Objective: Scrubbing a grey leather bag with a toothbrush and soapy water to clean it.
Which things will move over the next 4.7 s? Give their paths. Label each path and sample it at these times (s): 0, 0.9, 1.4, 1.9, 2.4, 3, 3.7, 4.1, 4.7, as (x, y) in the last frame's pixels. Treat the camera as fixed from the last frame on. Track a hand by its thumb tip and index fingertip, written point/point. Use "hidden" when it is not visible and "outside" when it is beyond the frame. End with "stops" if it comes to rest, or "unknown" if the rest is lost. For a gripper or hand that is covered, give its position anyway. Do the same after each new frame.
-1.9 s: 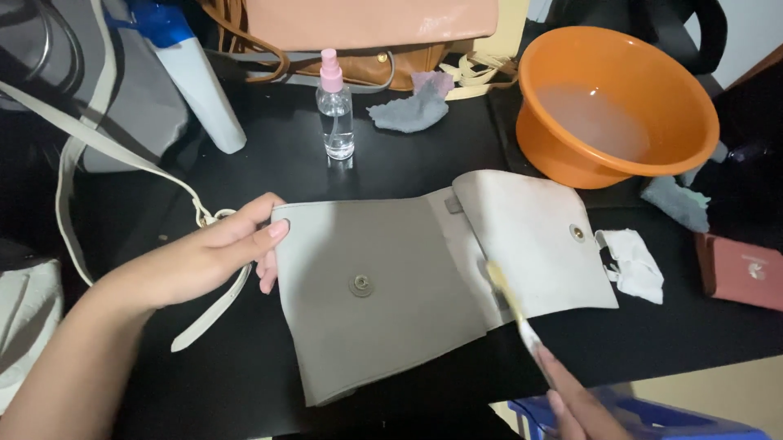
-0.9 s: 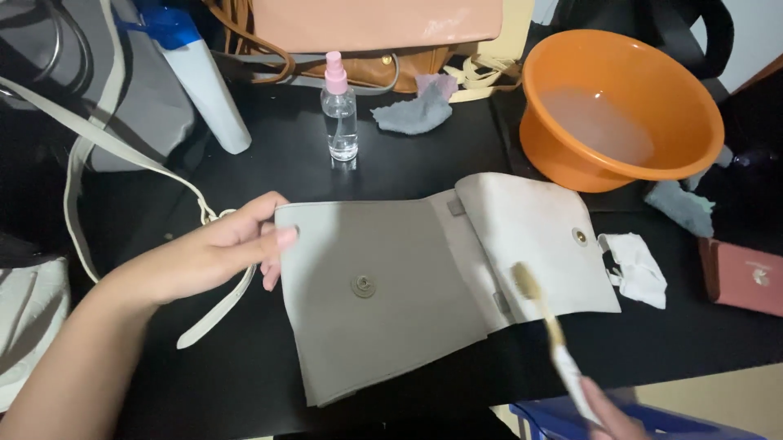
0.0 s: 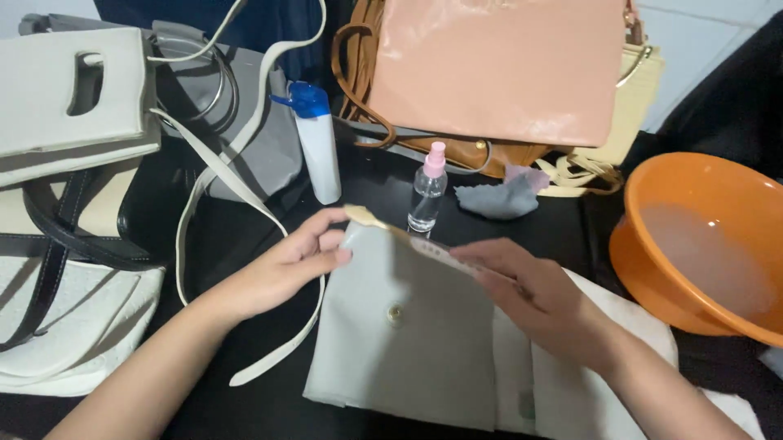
white and yellow toothbrush: (428, 248) (406, 284) (412, 369) (401, 311) (432, 254) (437, 269) (432, 376) (423, 348) (450, 266)
left hand: (344, 254)/(364, 217) (326, 231)/(371, 218) (344, 235)/(369, 222) (340, 231)/(370, 221) (346, 234)/(372, 224) stops
right hand: (483, 275)/(456, 254) (464, 301)/(426, 286) (476, 340)/(437, 340) (457, 323)/(419, 313) (480, 289)/(444, 261) (490, 296)/(447, 272) (498, 356)/(442, 346) (492, 358)/(430, 342) (515, 294)/(460, 274)

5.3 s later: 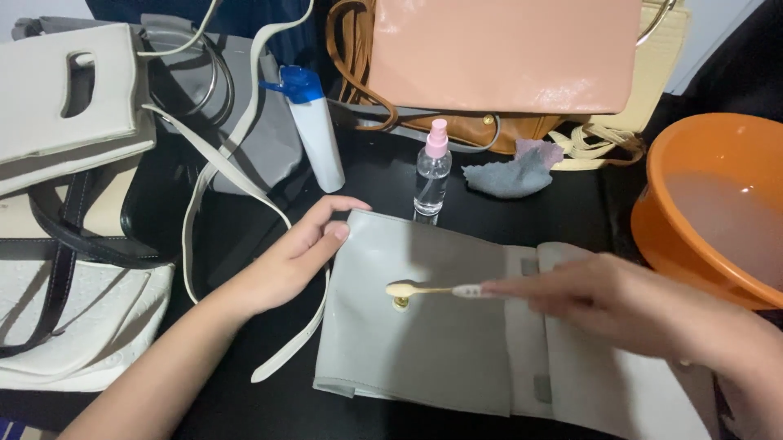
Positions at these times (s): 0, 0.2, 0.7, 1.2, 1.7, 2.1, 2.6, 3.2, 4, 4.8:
white and yellow toothbrush: (467, 291) (482, 262) (503, 306) (517, 352) (456, 355) (469, 332) (476, 334) (492, 301) (497, 299) (483, 308)
right hand: (547, 285)/(483, 268) (560, 277)/(494, 261) (608, 285)/(524, 285) (588, 329)/(529, 325) (506, 350)/(493, 348) (522, 331)/(510, 335) (532, 331)/(512, 331) (543, 306)/(524, 303) (547, 295)/(529, 297) (534, 312)/(521, 311)

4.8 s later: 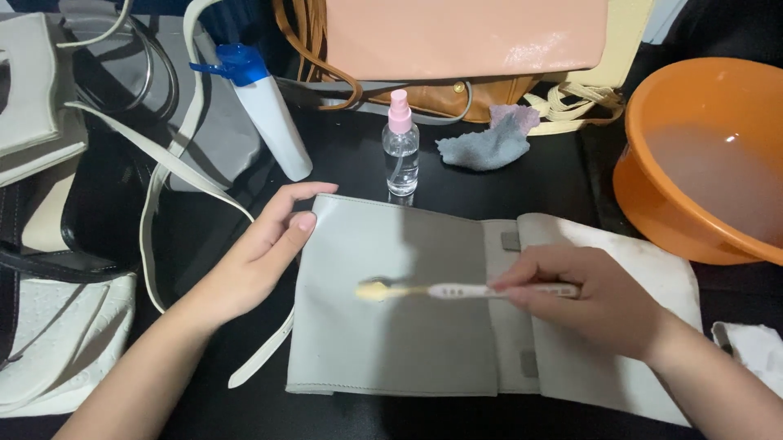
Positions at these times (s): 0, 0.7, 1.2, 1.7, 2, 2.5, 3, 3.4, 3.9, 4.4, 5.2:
white and yellow toothbrush: (462, 291) (474, 253) (446, 288) (456, 300) (514, 222) (491, 254) (472, 289) (484, 289) (484, 292) (478, 308) (507, 274)
right hand: (515, 290)/(502, 291) (542, 257)/(514, 244) (493, 292)/(467, 289) (512, 296)/(493, 295) (559, 245)/(568, 226) (523, 273)/(510, 268) (511, 354)/(481, 296) (531, 371)/(491, 298) (517, 373)/(492, 304) (514, 385)/(486, 323) (544, 353)/(502, 286)

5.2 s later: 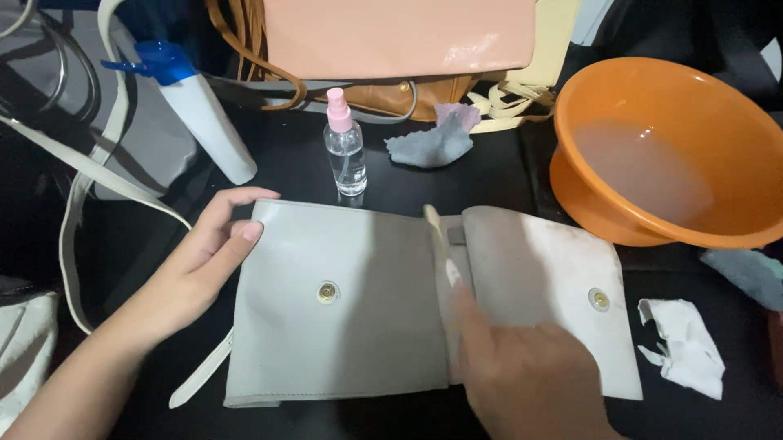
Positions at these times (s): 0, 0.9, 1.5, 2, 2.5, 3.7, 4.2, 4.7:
white and yellow toothbrush: (451, 270) (429, 253) (427, 255) (428, 253) (457, 225) (448, 286) (463, 345) (443, 384)
grey leather flap bag: (433, 302) (428, 304) (433, 306) (432, 300) (432, 300) (430, 309) (438, 323) (437, 326)
left hand: (253, 227)/(277, 203) (249, 231)/(273, 204) (245, 229)/(269, 194) (244, 227)/(268, 195) (241, 226)/(264, 193) (245, 231)/(276, 196) (277, 254)/(274, 253) (272, 251)/(276, 255)
right hand: (488, 345)/(446, 283) (456, 287)/(440, 246) (456, 282)/(443, 253) (457, 285)/(442, 257) (483, 261)/(473, 226) (479, 342)/(454, 291) (478, 403)/(470, 363) outside/(470, 399)

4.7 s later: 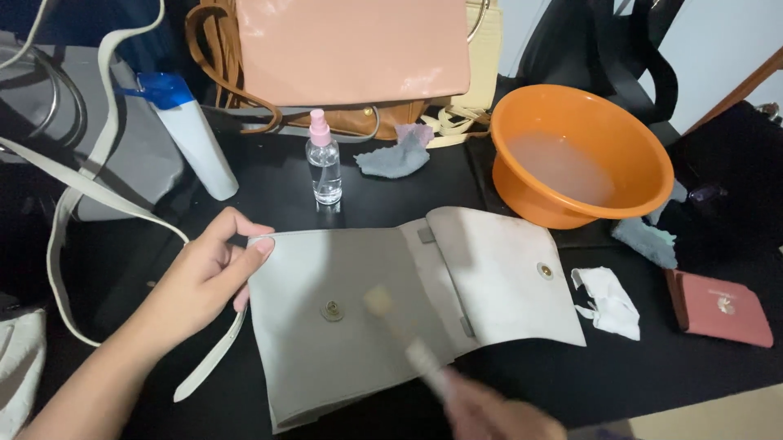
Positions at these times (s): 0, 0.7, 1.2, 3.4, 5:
white and yellow toothbrush: (422, 358) (432, 321) (420, 353) hidden (432, 422)
left hand: (267, 245)/(268, 252) (264, 244)/(268, 251) (264, 242)/(268, 248) (251, 233)/(260, 261) (260, 234)/(251, 266)
right hand: (456, 405)/(446, 368) (445, 365)/(439, 337) (438, 402)/(436, 375) unknown

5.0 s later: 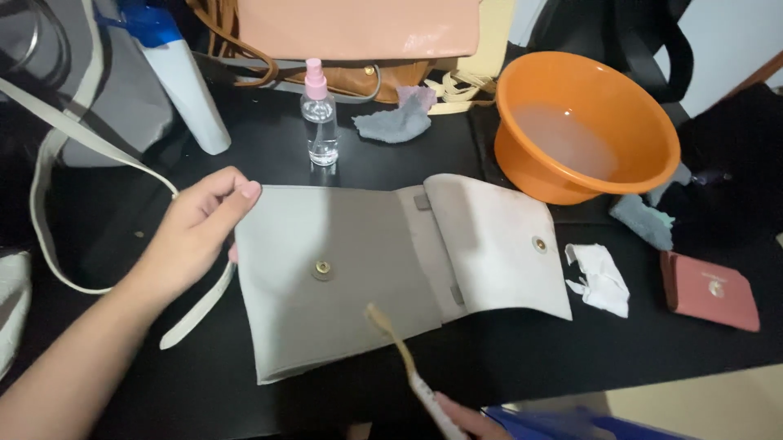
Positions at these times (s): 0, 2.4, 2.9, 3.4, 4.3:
white and yellow toothbrush: (420, 385) hidden hidden (364, 341) (335, 297)
left hand: (255, 186)/(245, 219) (246, 185)/(255, 211) (247, 187)/(257, 212) (252, 183)/(250, 214) (238, 176)/(243, 220)

